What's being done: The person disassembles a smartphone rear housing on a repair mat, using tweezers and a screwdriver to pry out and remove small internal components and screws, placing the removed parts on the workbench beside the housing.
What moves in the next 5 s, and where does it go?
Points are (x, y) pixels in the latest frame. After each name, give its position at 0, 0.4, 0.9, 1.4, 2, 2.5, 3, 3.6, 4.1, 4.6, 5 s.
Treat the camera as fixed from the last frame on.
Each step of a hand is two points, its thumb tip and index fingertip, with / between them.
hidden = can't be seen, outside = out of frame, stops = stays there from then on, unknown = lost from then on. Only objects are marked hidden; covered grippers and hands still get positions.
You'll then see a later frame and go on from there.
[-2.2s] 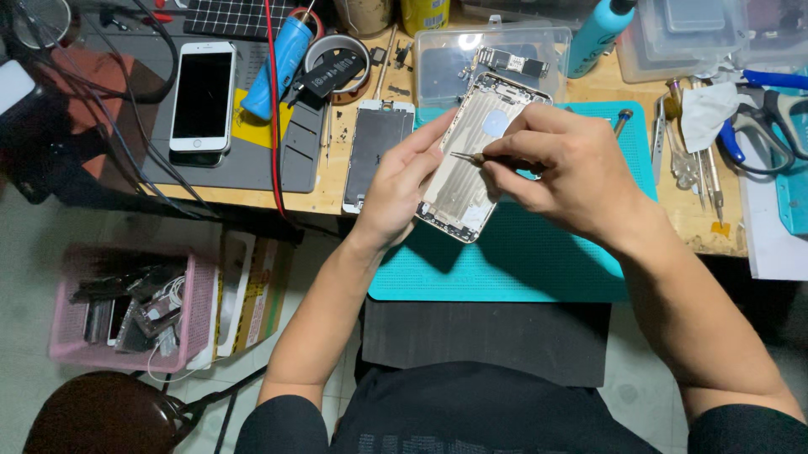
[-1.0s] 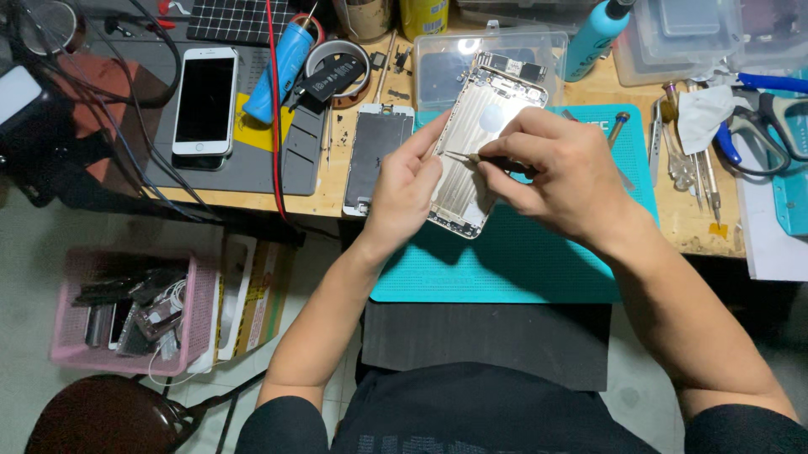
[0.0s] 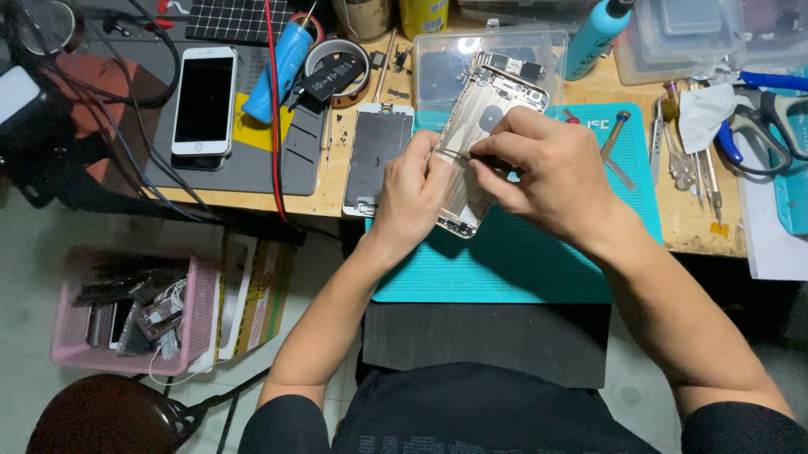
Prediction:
gold smartphone rear housing: (481, 151) (481, 153) (481, 153) (488, 134) (500, 124) stops
thin precision screwdriver: (489, 160) (487, 162) (488, 161) (492, 149) (501, 141) (500, 144) (501, 143) (501, 143) (501, 143) (500, 145) (509, 139)
left hand: (441, 151)/(447, 152) (440, 152)/(445, 152) (442, 152)/(445, 153) (447, 137)/(452, 135) (460, 129)/(464, 124) (456, 130)/(462, 124) (454, 130)/(462, 122) (454, 130)/(465, 118) (456, 130)/(467, 116) (462, 130)/(473, 120) (454, 129)/(469, 116)
right hand: (478, 167)/(476, 151) (477, 171)/(476, 152) (477, 170)/(474, 152) (480, 157)/(481, 135) (487, 140)/(492, 126) (486, 149)/(490, 127) (487, 147)/(487, 125) (488, 146)/(487, 126) (490, 146)/(489, 125) (488, 151)/(487, 131) (499, 143)/(496, 123)

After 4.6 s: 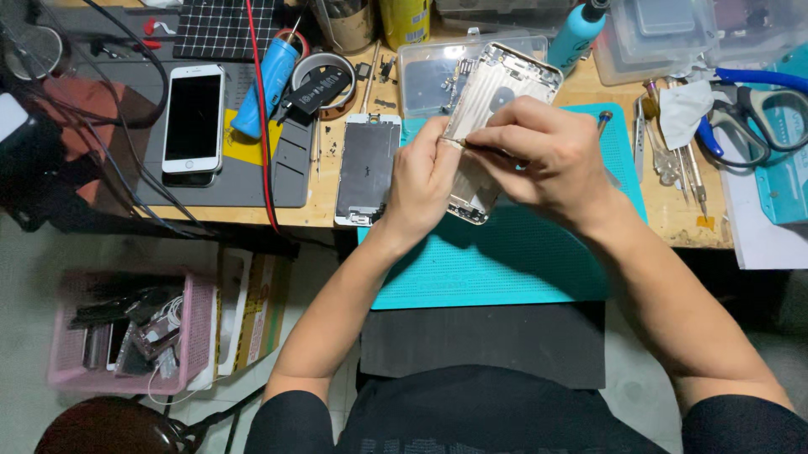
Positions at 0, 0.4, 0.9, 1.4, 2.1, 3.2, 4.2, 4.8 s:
gold smartphone rear housing: (494, 131) (488, 129) (487, 143) (483, 146) (483, 149) (484, 149) (476, 145) (476, 145)
left hand: (450, 136)/(460, 126) (441, 136)/(455, 122) (446, 146)/(437, 118) (449, 147)/(436, 133) (447, 146)/(435, 140) (448, 145)/(437, 139) (431, 143)/(440, 123) (432, 142)/(440, 123)
right hand: (476, 156)/(473, 136) (486, 148)/(482, 128) (490, 144)/(488, 133) (483, 150)/(482, 132) (484, 158)/(479, 141) (485, 159)/(479, 142) (471, 158)/(471, 141) (470, 157)/(469, 141)

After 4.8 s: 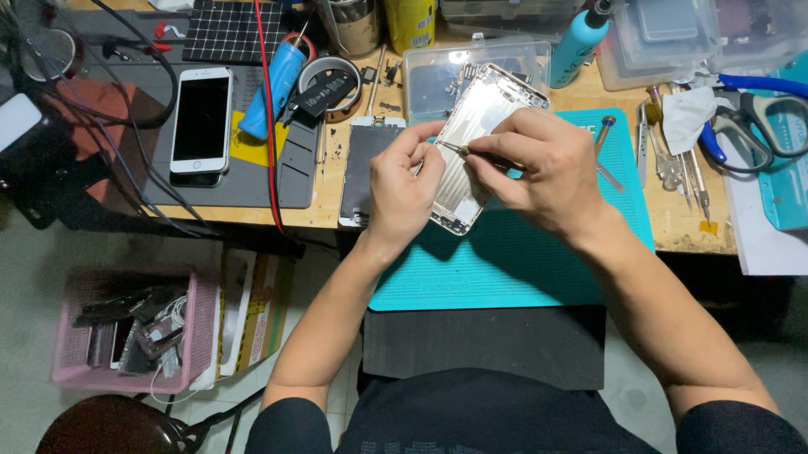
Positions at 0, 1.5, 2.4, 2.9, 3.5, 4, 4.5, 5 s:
gold smartphone rear housing: (480, 149) (477, 141) (478, 137) (477, 137) (478, 136) (479, 132) (485, 125) (486, 124)
left hand: (436, 145)/(445, 126) (437, 143)/(442, 122) (438, 145)/(440, 117) (435, 147)/(436, 118) (435, 146)/(437, 120) (438, 141)/(441, 116) (444, 135)/(452, 107) (445, 134)/(449, 108)
right hand: (474, 161)/(473, 144) (467, 160)/(468, 143) (472, 160)/(467, 141) (470, 154)/(464, 134) (466, 151)/(471, 133) (468, 148)/(474, 133) stops

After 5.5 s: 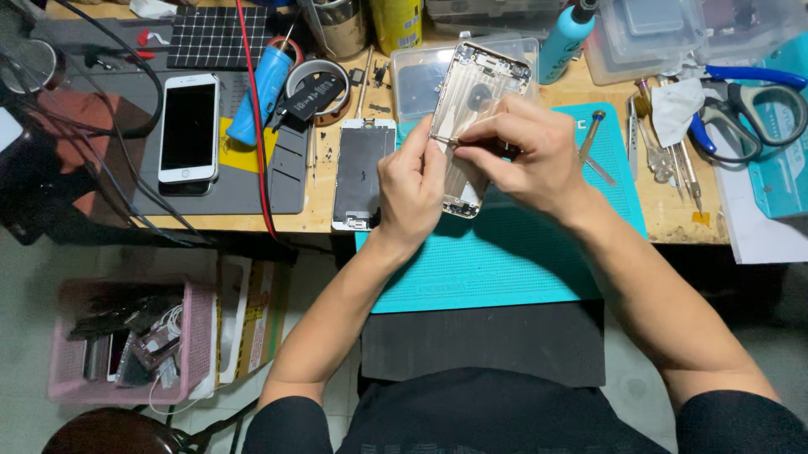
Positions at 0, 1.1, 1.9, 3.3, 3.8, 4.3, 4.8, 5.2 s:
gold smartphone rear housing: (475, 130) (416, 112) (515, 164) (442, 103) (435, 102) (461, 108) (472, 106) (471, 106)
thin precision screwdriver: (476, 145) (533, 156) (625, 41) (542, 179) (541, 182) (539, 140) (530, 144) (527, 147)
left hand: (434, 138)/(443, 109) (396, 131)/(388, 95) (465, 154)/(472, 142) (415, 126)/(405, 75) (431, 133)/(434, 120) (465, 159)/(458, 136) (472, 159)/(464, 147) (469, 160)/(465, 150)
right hand: (463, 152)/(467, 134) (525, 167)/(518, 152) (646, 22)/(599, 51) (539, 188)/(531, 172) (539, 193)/(529, 178) (531, 146)/(532, 128) (520, 152)/(518, 134) (518, 155)/(517, 136)

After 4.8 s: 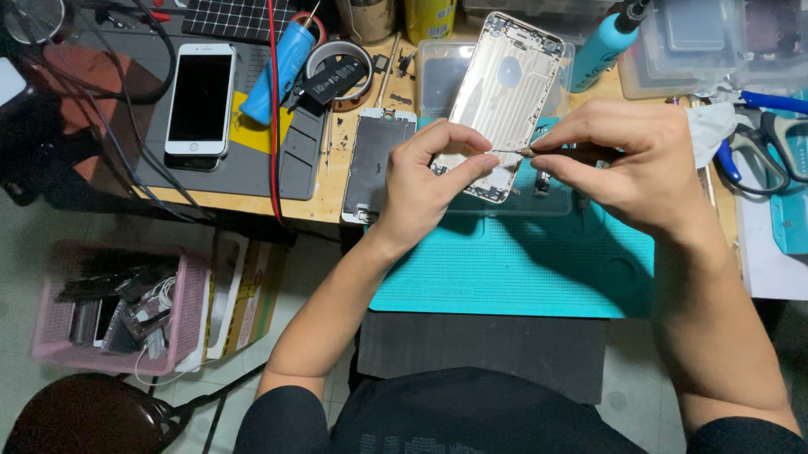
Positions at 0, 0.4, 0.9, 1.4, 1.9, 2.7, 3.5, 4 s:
gold smartphone rear housing: (497, 107) (497, 107) (493, 109) (492, 114) (488, 120) (495, 121) (487, 122) (496, 119)
thin precision screwdriver: (553, 153) (550, 156) (549, 158) (545, 153) (502, 150) (496, 155) (487, 154) (496, 149)
left hand: (491, 161)/(484, 149) (488, 163)/(485, 151) (487, 163)/(484, 153) (480, 166)/(454, 102) (473, 169)/(467, 108) (476, 173)/(471, 110) (469, 172)/(470, 108) (479, 170)/(480, 105)
right hand: (541, 160)/(542, 141) (539, 163)/(541, 144) (538, 164)/(539, 148) (533, 159)/(536, 141) (492, 160)/(487, 137) (487, 162)/(483, 141) (477, 160)/(472, 139) (483, 150)/(485, 135)

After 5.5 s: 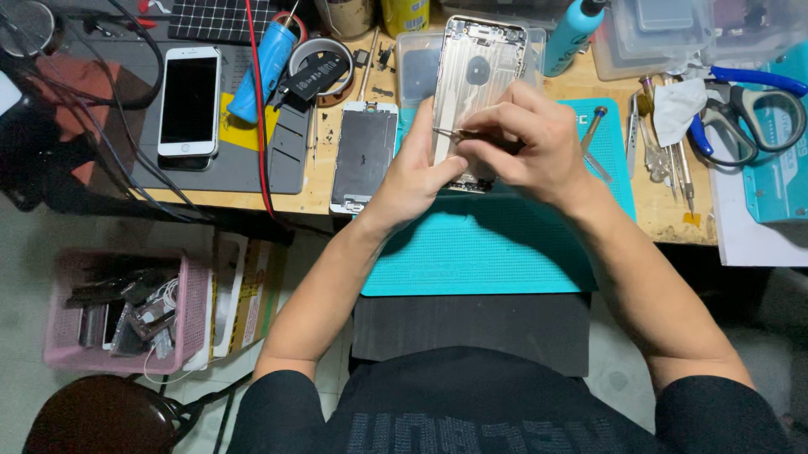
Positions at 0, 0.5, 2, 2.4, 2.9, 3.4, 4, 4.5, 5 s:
gold smartphone rear housing: (476, 103) (474, 104) (478, 104) (477, 102) (377, 107) (385, 116) (389, 117) (390, 121) (409, 123)
thin precision screwdriver: (477, 136) (477, 139) (481, 140) (479, 139) (561, 108) (543, 133) (499, 136) (495, 138) (519, 123)
left hand: (462, 162)/(461, 94) (460, 165)/(459, 97) (465, 171)/(463, 98) (465, 167)/(461, 96) (381, 146)/(377, 103) (384, 153)/(345, 78) (382, 149)/(348, 78) (383, 152)/(355, 81) (410, 149)/(419, 125)
right hand: (466, 147)/(468, 123) (464, 148)/(464, 120) (471, 152)/(476, 127) (471, 151)/(472, 130) (540, 116)/(552, 99) (527, 146)/(529, 125) (493, 147)/(484, 129) (484, 147)/(487, 133) (501, 139)/(504, 123)

